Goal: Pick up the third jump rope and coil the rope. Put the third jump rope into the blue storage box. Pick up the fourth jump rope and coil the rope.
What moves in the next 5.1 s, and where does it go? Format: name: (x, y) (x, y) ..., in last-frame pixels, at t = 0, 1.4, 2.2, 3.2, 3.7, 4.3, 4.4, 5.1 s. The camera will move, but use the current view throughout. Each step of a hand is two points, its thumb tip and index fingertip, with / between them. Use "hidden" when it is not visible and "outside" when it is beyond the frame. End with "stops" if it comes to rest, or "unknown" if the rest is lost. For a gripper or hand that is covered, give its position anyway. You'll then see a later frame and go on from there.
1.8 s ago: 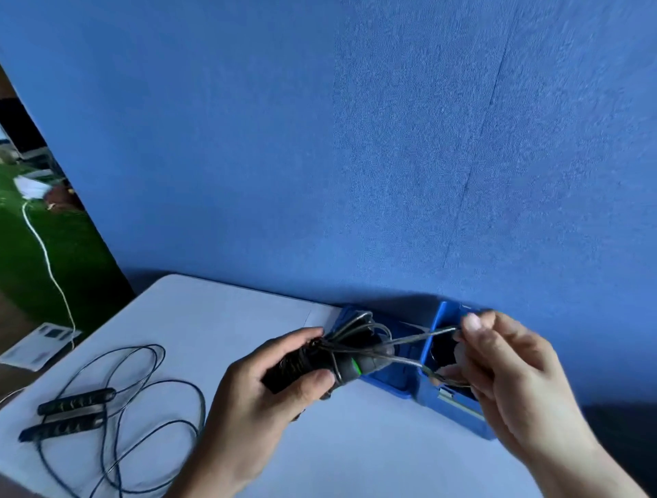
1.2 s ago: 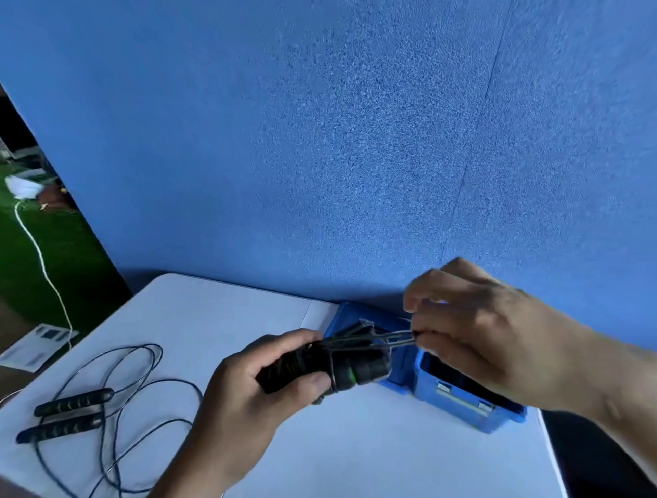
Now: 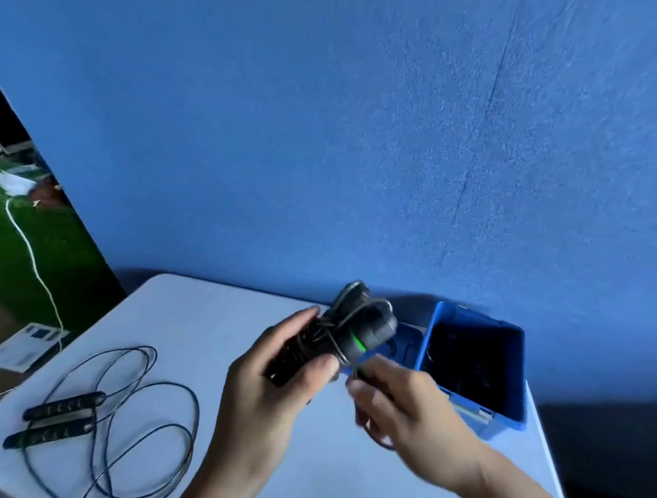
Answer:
black jump rope with green-striped handles: (326, 342) (479, 360) (468, 345) (467, 353) stops
black jump rope with green-striped handles: (60, 421) (60, 421) (60, 421) (60, 421) (60, 421) outside outside outside
left hand: (329, 371)/(319, 313) (481, 357)/(489, 356) (463, 344)/(454, 350) (401, 329)/(404, 319) (213, 376)/(216, 367) (73, 427)/(70, 384) (69, 429)/(74, 378) (99, 359)/(94, 376)
right hand: (352, 383)/(361, 399) (482, 380)/(489, 383) (473, 356)/(480, 363) (409, 337)/(421, 331) (249, 373)/(259, 365) (92, 427)/(104, 394) (85, 427)/(94, 390) (93, 368)/(84, 389)

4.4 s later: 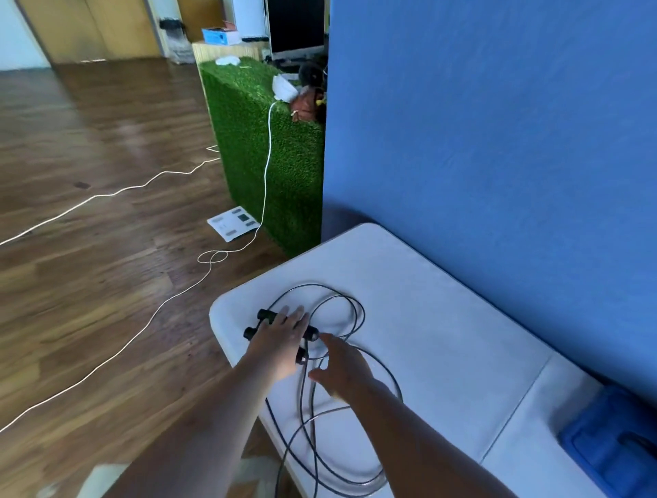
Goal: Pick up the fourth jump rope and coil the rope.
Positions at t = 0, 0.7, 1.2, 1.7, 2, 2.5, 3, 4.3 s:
black jump rope with green-striped handles: (282, 335) (319, 351) (457, 364) (624, 463) outside outside outside outside
left hand: (293, 355)/(306, 308) (348, 315)/(334, 326) (545, 357)/(537, 348) outside unknown
right hand: (311, 369)/(320, 332) (344, 324)/(328, 339) (547, 367)/(514, 372) outside outside unknown

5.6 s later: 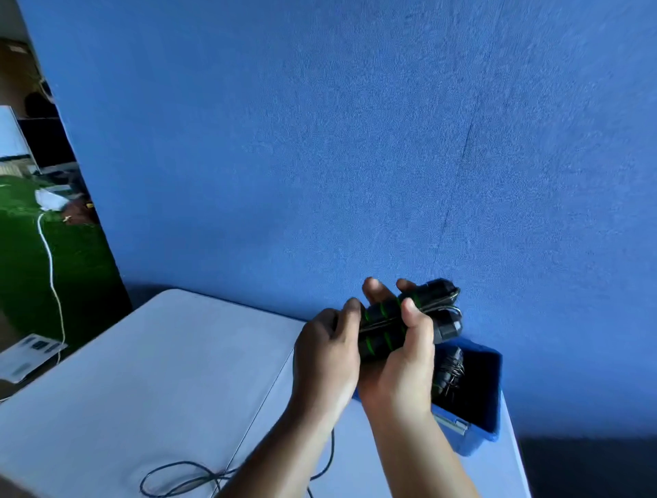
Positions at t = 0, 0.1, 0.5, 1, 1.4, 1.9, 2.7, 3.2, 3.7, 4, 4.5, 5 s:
black jump rope with green-striped handles: (390, 325) (388, 326) (355, 305) (322, 334) (333, 356) (325, 331) (334, 378) (301, 335) (312, 341) (297, 378) (292, 324) (298, 380)
left hand: (355, 299)/(357, 334) (353, 298)/(351, 335) (313, 272)/(294, 314) (291, 295)/(269, 329) (317, 317)/(298, 341) (298, 296)/(285, 322) (307, 320)/(289, 347) (270, 295)/(255, 325) (274, 308)/(257, 330) (279, 319)/(253, 334) (257, 291)/(244, 318) (276, 327)/(259, 342)
right hand: (396, 306)/(392, 286) (400, 304)/(393, 282) (330, 385)/(328, 402) (385, 337)/(416, 354) (366, 260)/(376, 287) (291, 419)/(322, 431) (331, 297)/(345, 312) (286, 383)/(289, 408) (304, 382)/(316, 400) (310, 321)/(339, 315) (273, 373)/(265, 408) (314, 340)/(343, 341)

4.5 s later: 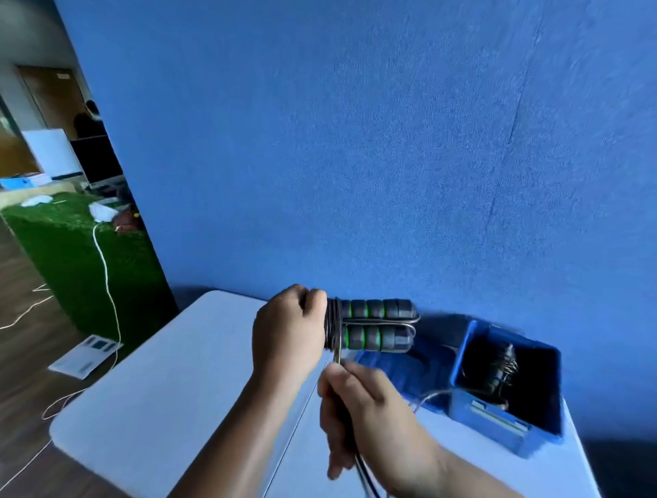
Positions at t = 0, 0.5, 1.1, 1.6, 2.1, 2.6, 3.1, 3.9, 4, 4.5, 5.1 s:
black jump rope with green-striped handles: (347, 323) (357, 379) (351, 333) (376, 359) (352, 337) (363, 323) (351, 351) (347, 326) (351, 341) (344, 338) (366, 334)
left hand: (309, 291)/(299, 318) (333, 327)/(316, 342) (315, 294)/(304, 320) (347, 315)/(332, 333) (320, 295)/(307, 319) (326, 296)/(313, 316) (331, 298)/(311, 316) (306, 303)/(303, 326) (314, 309)/(304, 330) (309, 301)/(299, 321) (321, 309)/(324, 336)
right hand: (333, 373)/(328, 408) (369, 339)/(399, 340) (344, 371)/(339, 404) (393, 371)/(405, 377) (368, 339)/(381, 364) (358, 377)/(364, 406) (373, 302)/(382, 318) (356, 375)/(373, 402) (372, 374)/(379, 380) (373, 305)/(393, 323) (391, 324)/(401, 338)

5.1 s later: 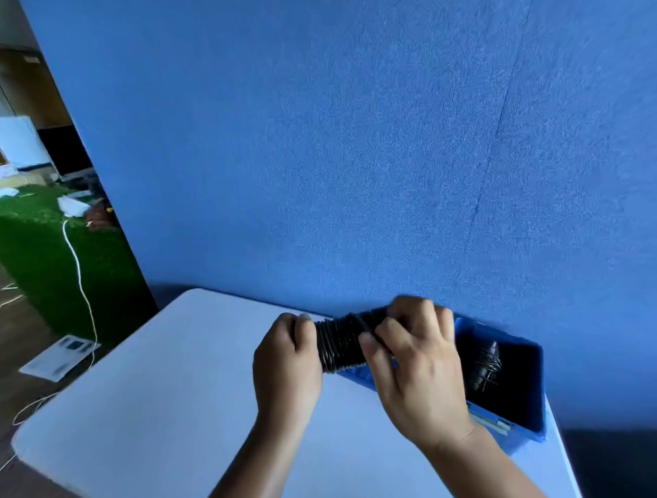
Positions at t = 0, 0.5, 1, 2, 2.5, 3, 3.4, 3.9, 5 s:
black jump rope with green-striped handles: (346, 342) (356, 344) (351, 377) (335, 354) (343, 346) (359, 392) (347, 383) (353, 389) (365, 386)
left hand: (299, 314)/(302, 344) (320, 317)/(316, 328) (364, 348)/(365, 352) (348, 357)/(348, 325) (352, 351)/(362, 330) (369, 422)/(375, 394) (349, 411)/(351, 379) (365, 423)/(362, 373) (373, 404)/(379, 360)
right hand: (372, 332)/(383, 346) (379, 305)/(385, 313) (379, 323)/(385, 339) (365, 331)/(379, 360) (394, 374)/(387, 397) (375, 344)/(391, 343) (352, 379)/(368, 374) (371, 362)/(371, 374) (386, 352)/(381, 350)

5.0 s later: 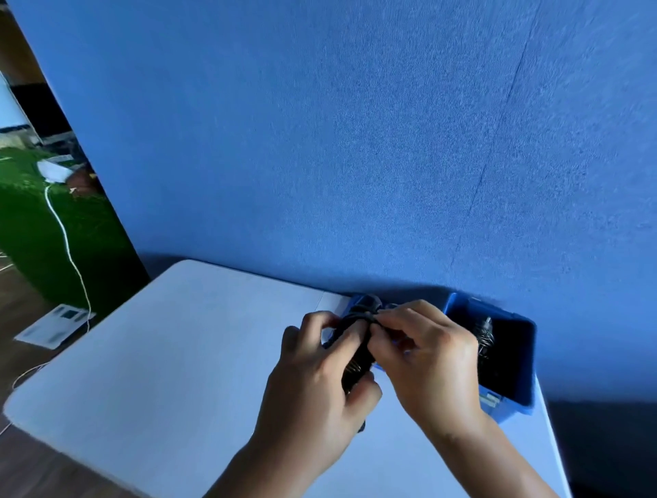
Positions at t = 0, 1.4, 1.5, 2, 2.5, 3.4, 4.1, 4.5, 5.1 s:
black jump rope with green-striped handles: (356, 361) (358, 372) (359, 371) (364, 350) (356, 352) (343, 347) (349, 373) (364, 360) (371, 370)
left hand: (364, 379)/(372, 335) (364, 398)/(358, 355) (373, 398)/(366, 341) (364, 366)/(364, 299) (356, 354)/(356, 299) (366, 364)/(344, 327) (336, 351)/(344, 364) (331, 336)/(349, 348) (321, 370)/(327, 335)
right hand: (380, 327)/(374, 325) (382, 359)/(389, 362) (380, 360)/(393, 360) (362, 370)/(374, 374) (348, 383)/(341, 373) (390, 372)/(385, 364) (357, 401)/(341, 351) (358, 383)/(356, 359) (374, 384)/(367, 372)

